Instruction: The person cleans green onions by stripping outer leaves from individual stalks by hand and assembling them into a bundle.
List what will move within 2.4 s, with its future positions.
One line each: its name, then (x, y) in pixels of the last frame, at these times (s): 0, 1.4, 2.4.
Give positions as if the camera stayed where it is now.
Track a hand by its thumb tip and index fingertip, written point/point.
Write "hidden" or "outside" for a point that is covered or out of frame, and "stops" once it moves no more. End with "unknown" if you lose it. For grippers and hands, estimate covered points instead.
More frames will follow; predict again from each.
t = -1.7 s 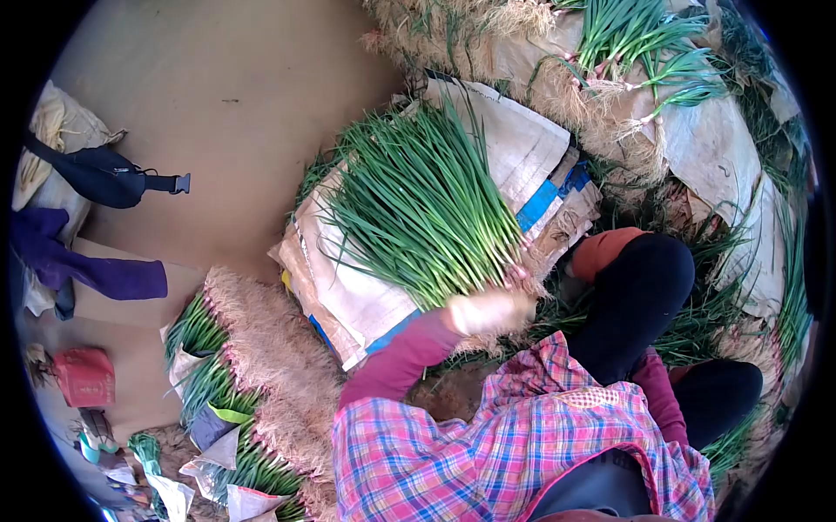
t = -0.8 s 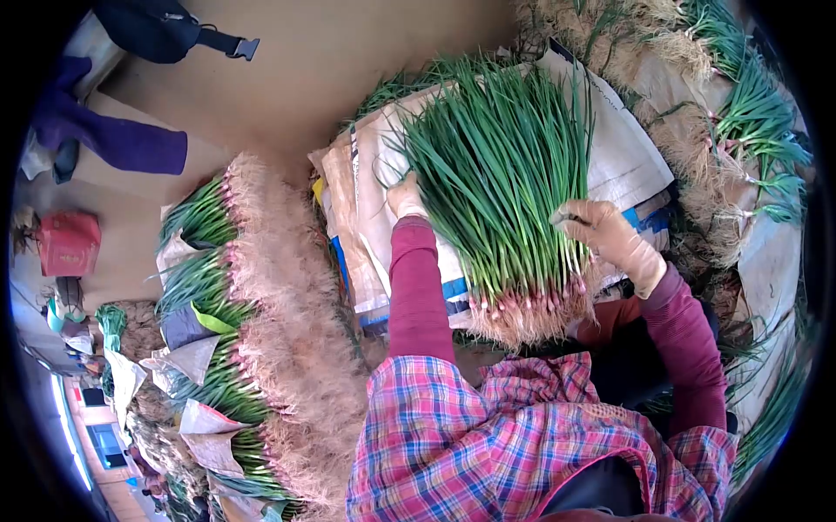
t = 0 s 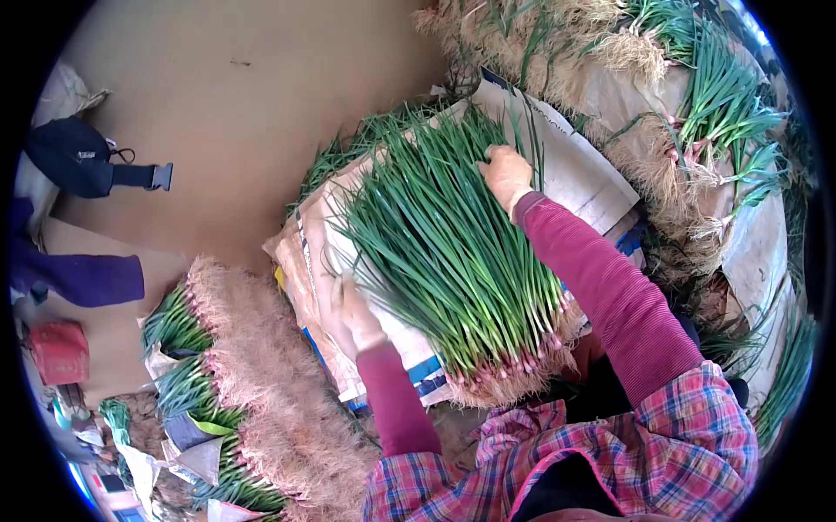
large bunch of green onions: hidden (784, 395) (783, 369)
left hand: (346, 281)/(351, 283) (671, 409)/(691, 399) (754, 378)/(749, 365)
right hand: (479, 165)/(489, 158) (666, 386)/(667, 378) (758, 386)/(758, 394)

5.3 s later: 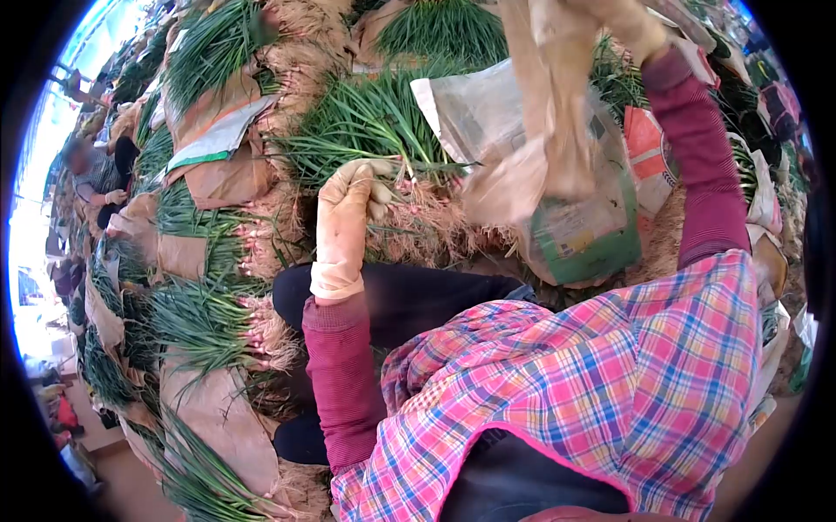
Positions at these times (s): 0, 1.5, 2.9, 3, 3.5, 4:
white and green printed sack: (555, 189) (150, 84) (200, 184) (197, 185) (121, 142) (156, 175)
right hand: outside (94, 73)/(83, 77) (259, 135)/(261, 126) (250, 135)/(249, 128) (144, 52)/(142, 61) (117, 112)/(118, 104)

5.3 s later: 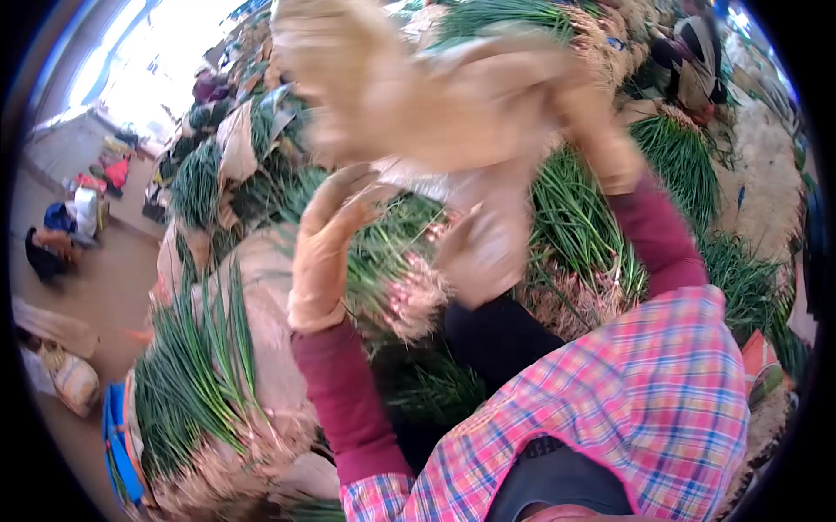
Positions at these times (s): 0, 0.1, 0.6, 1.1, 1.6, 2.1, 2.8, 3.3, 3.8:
large bunch of green onions: (372, 248) (372, 248) (372, 248) (349, 241) (374, 224) (375, 236) stops
tan woven sack: (451, 117) (557, 118) (642, 404) hidden hidden hidden hidden hidden hidden
small bundle of green onions: hidden hidden hidden hidden hidden hidden (395, 296) (318, 339) (345, 331)
left hand: (352, 201)/(355, 170) (363, 234)/(365, 208) (363, 312)/(358, 304) (383, 283)/(389, 277) (468, 357)/(458, 352) (460, 348)/(444, 334) (400, 345)/(406, 345) (367, 363)/(374, 348) (395, 345)/(396, 336)
right hand: (561, 103)/(549, 77) (674, 95)/(659, 68) (646, 375)/(647, 369) (384, 275)/(388, 257) (457, 239)/(456, 210) (435, 257)/(439, 252) (397, 317)/(389, 320) (430, 359)/(430, 359) (430, 282)/(430, 273)

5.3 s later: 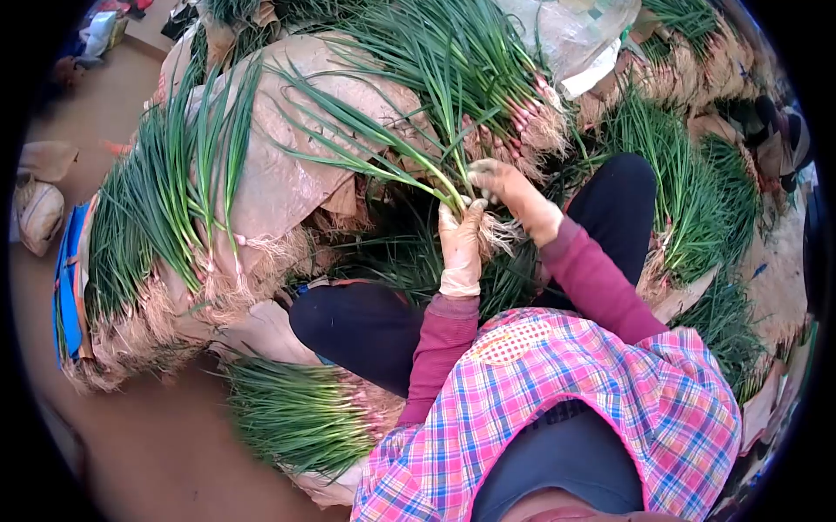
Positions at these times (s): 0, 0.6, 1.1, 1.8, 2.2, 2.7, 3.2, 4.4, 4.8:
small bundle of green onions: (405, 163) (406, 161) (403, 157) (373, 175) (382, 175) (382, 173) (391, 180) (382, 176) (375, 194)
left hand: (477, 200)/(469, 194) (454, 210)/(455, 199) (451, 202)/(469, 194) (448, 202)/(449, 188) (457, 199)/(456, 192) (469, 203)/(461, 199) (457, 209)/(452, 203) (448, 208)/(452, 200) (441, 214)/(437, 194)
right hand: (470, 177)/(470, 174) (456, 181)/(444, 179) (452, 152)/(442, 165) (543, 129)/(541, 131) (644, 179)/(647, 173) (452, 165)/(454, 162) (466, 152)/(450, 154) (459, 203)/(457, 204) (461, 210)/(460, 186)

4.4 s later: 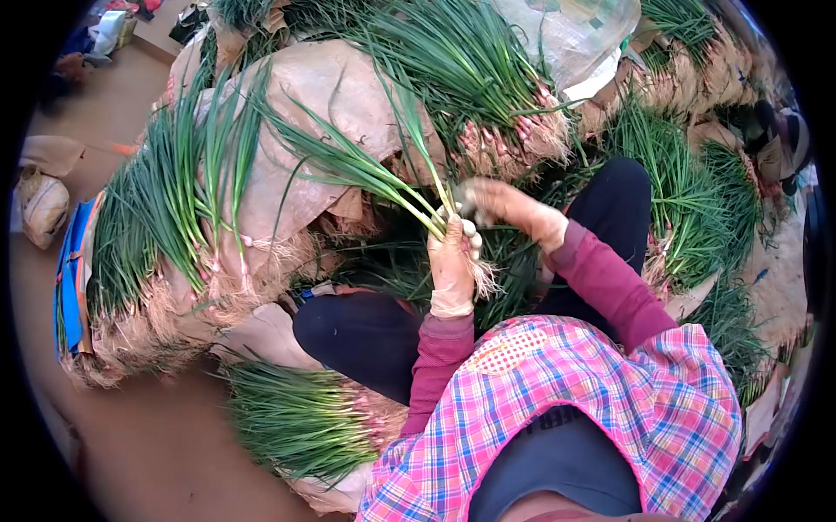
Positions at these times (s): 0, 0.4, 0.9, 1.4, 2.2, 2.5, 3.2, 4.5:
small bundle of green onions: (389, 180) (383, 196) (399, 181) (397, 183) (361, 194) (386, 186) (389, 181) (380, 190)
left hand: (453, 212)/(457, 205) (447, 216)/(443, 197) (466, 196)/(463, 189) (472, 210)/(465, 203) (429, 218)/(424, 204) (458, 213)/(452, 211) (454, 218)/(450, 213) (448, 223)/(438, 195)
right hand: (464, 207)/(462, 209) (466, 215)/(464, 192) (476, 202)/(475, 195) (462, 169)/(445, 176) (441, 173)/(434, 177) (448, 170)/(445, 172) (452, 169)/(452, 172) (508, 140)/(517, 132)

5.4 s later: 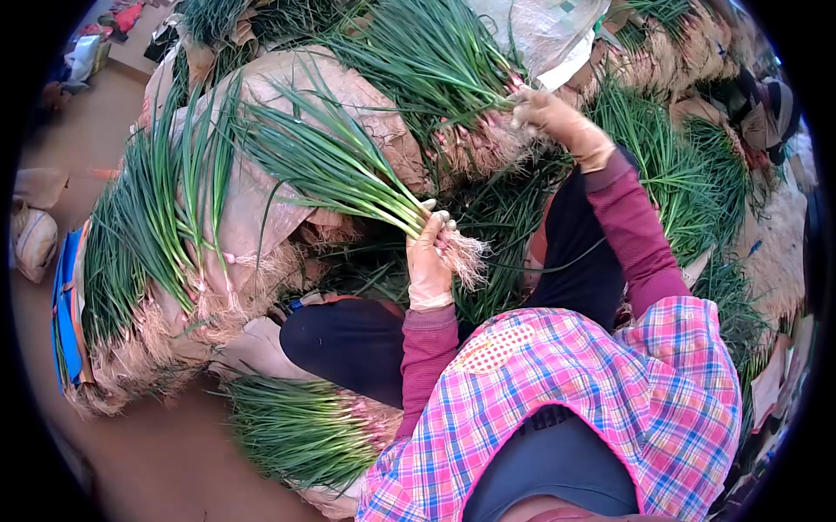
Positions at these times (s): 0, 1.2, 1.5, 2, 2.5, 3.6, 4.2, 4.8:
right hand: (511, 109)/(502, 102) (711, 103)/(712, 90) (630, 173)/(634, 162) (436, 191)/(440, 196) (448, 165)/(433, 159) (492, 111)/(494, 108) (477, 98)/(464, 104) (621, 159)/(625, 152)

